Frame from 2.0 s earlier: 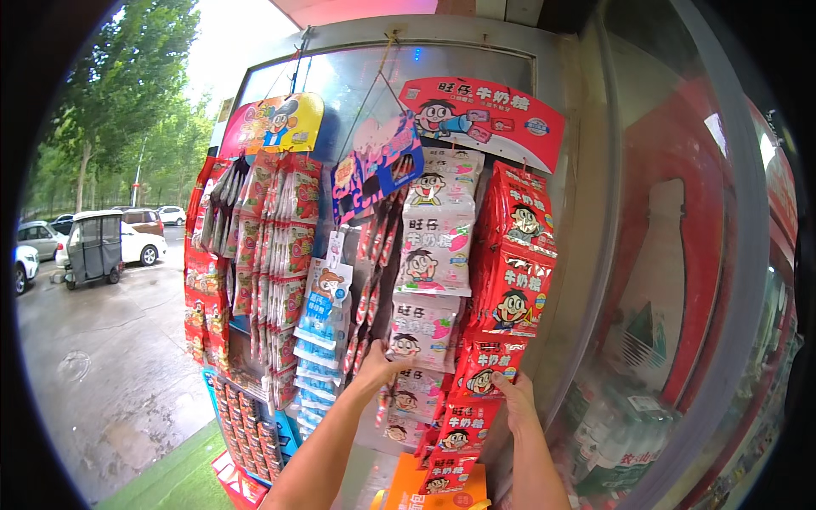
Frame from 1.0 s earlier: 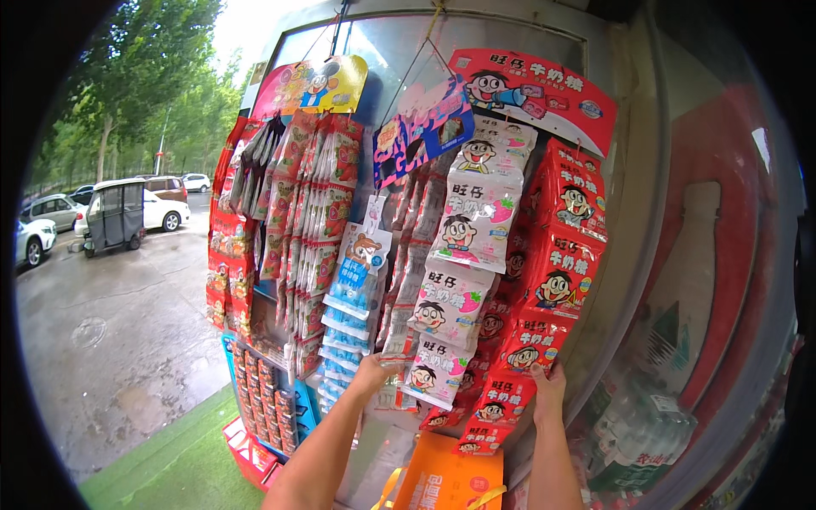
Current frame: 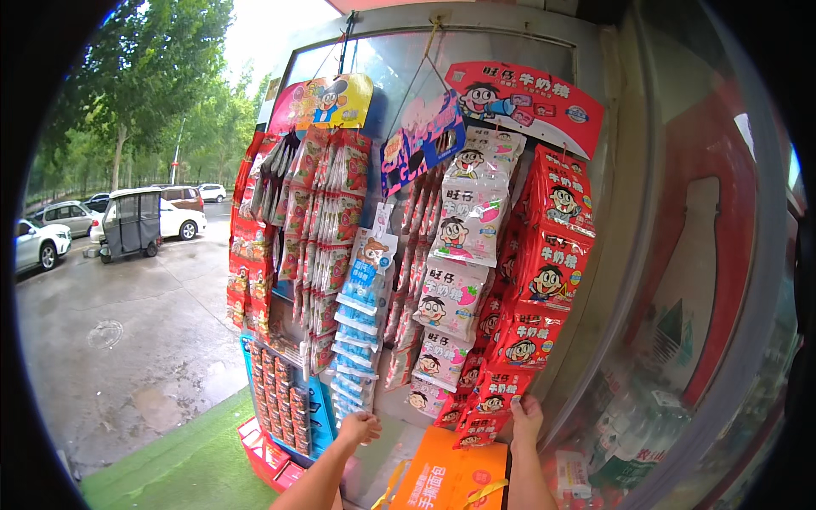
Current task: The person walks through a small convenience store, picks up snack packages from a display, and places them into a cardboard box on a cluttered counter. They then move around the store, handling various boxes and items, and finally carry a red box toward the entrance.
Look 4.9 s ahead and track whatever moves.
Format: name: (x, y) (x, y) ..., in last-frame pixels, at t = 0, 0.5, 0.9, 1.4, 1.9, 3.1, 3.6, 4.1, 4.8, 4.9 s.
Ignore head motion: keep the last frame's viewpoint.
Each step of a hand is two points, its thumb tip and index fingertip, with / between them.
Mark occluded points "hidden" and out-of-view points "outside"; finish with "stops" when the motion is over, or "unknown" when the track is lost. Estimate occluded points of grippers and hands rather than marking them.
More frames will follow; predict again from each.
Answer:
left hand: (375, 419)/(379, 421) outside outside unknown
right hand: (515, 401)/(521, 393) (497, 452)/(502, 444) outside unknown

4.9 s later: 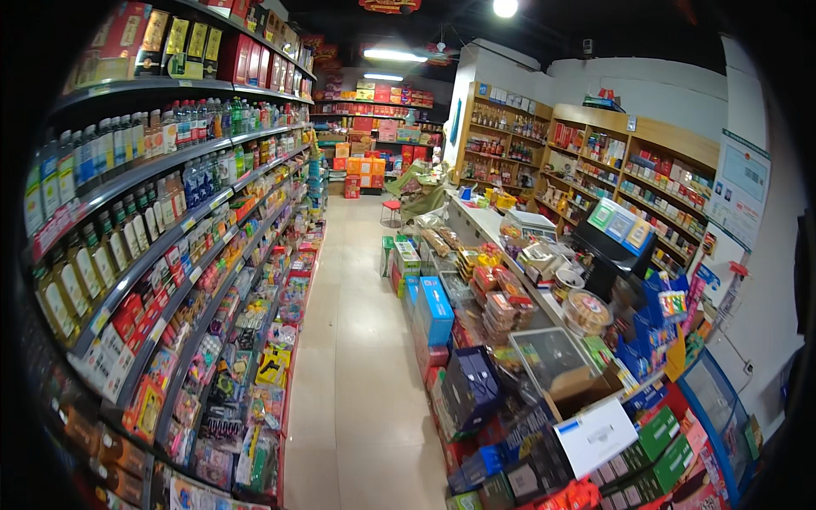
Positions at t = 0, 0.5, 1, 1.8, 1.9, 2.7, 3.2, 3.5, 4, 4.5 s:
left hand: outside (270, 436)/(271, 438) (289, 344)/(288, 350) (312, 257)/(310, 260) (325, 236)/(326, 238) (347, 232)/(349, 233) (340, 214)/(341, 214) (345, 212)/(346, 214) (361, 198)/(361, 200) (361, 199)/(361, 199)
right hand: outside (420, 455)/(427, 461) (409, 371)/(414, 379) (400, 298)/(403, 304) (405, 294)/(407, 299) (409, 245)/(410, 251) (397, 235)/(397, 236) (397, 230)/(397, 232) (408, 212)/(408, 215) (407, 199)/(407, 201)

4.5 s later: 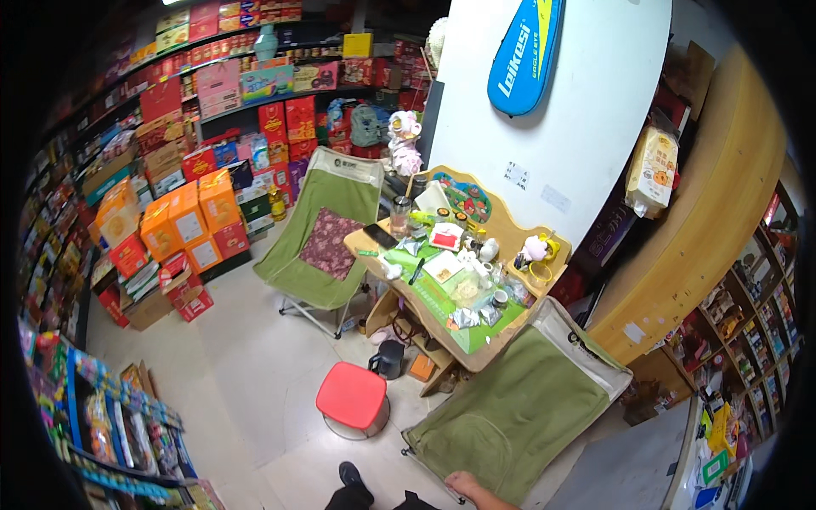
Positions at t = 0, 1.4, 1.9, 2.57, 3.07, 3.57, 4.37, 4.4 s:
left hand: outside (284, 419)/(284, 423) (280, 431)/(280, 436) (281, 446)/(282, 450) (280, 446)/(278, 448) (281, 431)/(280, 436) stops
right hand: (444, 481)/(445, 483) (466, 318)/(470, 321) (457, 303)/(473, 298) (441, 290)/(459, 278) (447, 287)/(465, 277) (490, 313)/(498, 299) (535, 281)/(544, 279) (536, 280)/(544, 279)

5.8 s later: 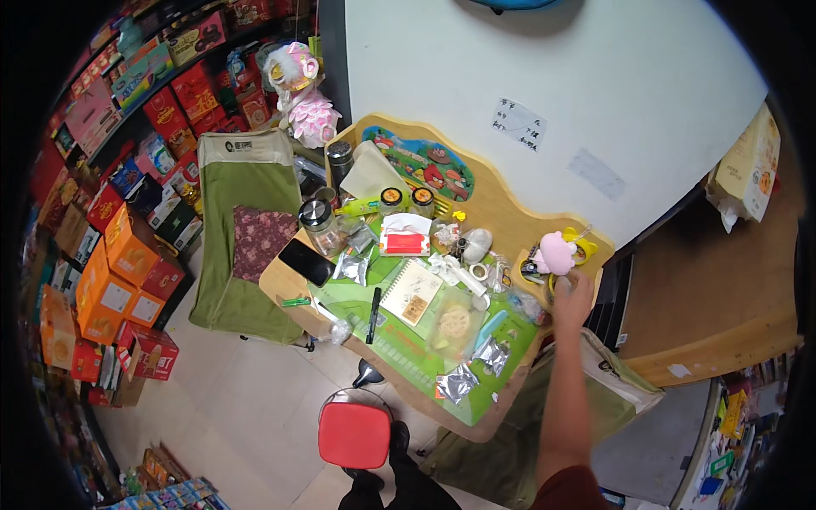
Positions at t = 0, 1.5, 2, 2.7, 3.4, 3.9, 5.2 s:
silver foil wrapper: (456, 382) (337, 409) (338, 426) (332, 404) (278, 456) (165, 456) hidden
left hand: outside (335, 417)/(336, 406) (339, 422)/(342, 418) (322, 390)/(332, 394) (269, 454)/(281, 451) (173, 449)/(173, 444) (110, 247)/(115, 245)
right hand: (562, 285)/(575, 278) (520, 353)/(524, 340) (446, 271)/(443, 262) (342, 416)/(334, 399) (271, 463)/(257, 444) (160, 457)/(149, 444) (107, 242)/(107, 238)

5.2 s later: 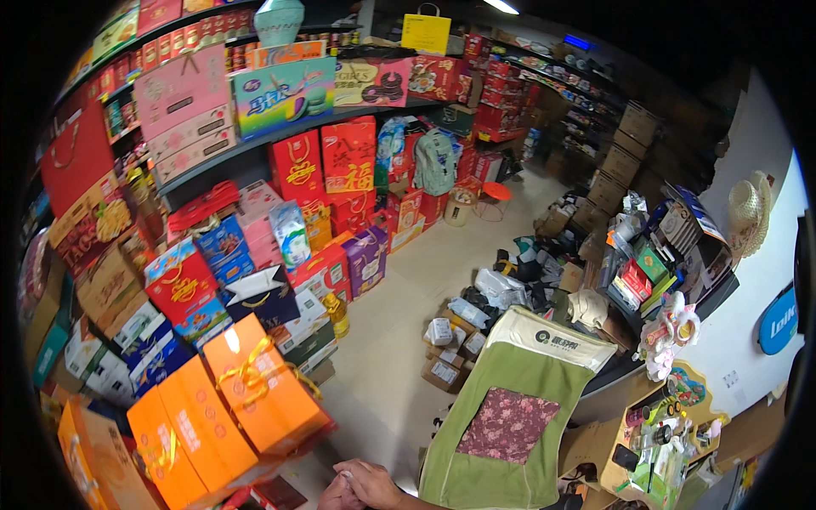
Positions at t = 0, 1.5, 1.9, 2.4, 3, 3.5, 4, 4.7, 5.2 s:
silver foil wrapper: hidden (451, 177) (468, 161) hidden hidden hidden hidden hidden hidden
plastic-wrapped stack of brown paper: hidden (600, 249) (600, 249) (600, 249) (600, 249) (600, 249) (600, 249) (602, 237) (605, 217)
left hand: (339, 473)/(353, 469) (449, 175)/(452, 176) (467, 159)/(467, 160) (465, 181)/(463, 182) (480, 186)/(478, 186) (489, 200)/(487, 201) (554, 203)/(553, 210) (600, 242)/(598, 249) (599, 233)/(600, 238)
right hand: (348, 475)/(339, 465) (454, 178)/(455, 176) (480, 169)/(481, 170) (499, 184)/(500, 188) (486, 193)/(487, 197) (490, 207)/(488, 215) (529, 222)/(528, 236) (585, 260)/(582, 270) (583, 254)/(579, 264)

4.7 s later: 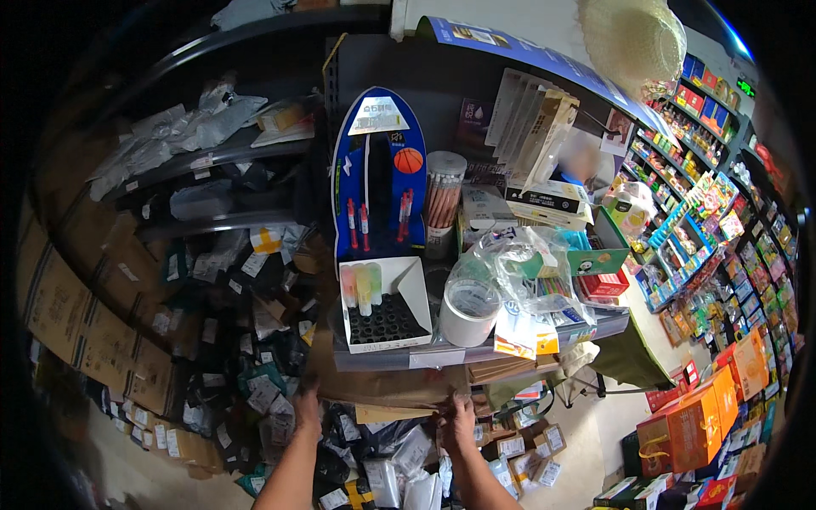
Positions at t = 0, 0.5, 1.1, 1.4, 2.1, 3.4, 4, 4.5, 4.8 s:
plastic-wrapped stack of brown paper: (383, 382) (390, 401) stops
white tape roll in clear plastic wrap: (468, 314) (468, 314) (486, 319) (544, 377) (510, 468) (445, 439) (455, 448) (467, 426) (470, 342)
left hand: (316, 376)/(313, 376) (312, 388)/(302, 379) (407, 440)/(396, 413) (462, 437)/(446, 388) (455, 475)/(487, 445) (397, 452)/(445, 423) (425, 449)/(454, 435) (427, 439)/(469, 410) (421, 373)/(454, 372)
right hand: (458, 396)/(454, 391) (478, 405)/(489, 400) (528, 248)/(518, 248) (589, 249)/(556, 251) outside (543, 470)/(585, 424) (470, 496)/(479, 471) (475, 463)/(469, 442) (476, 375)/(473, 357)

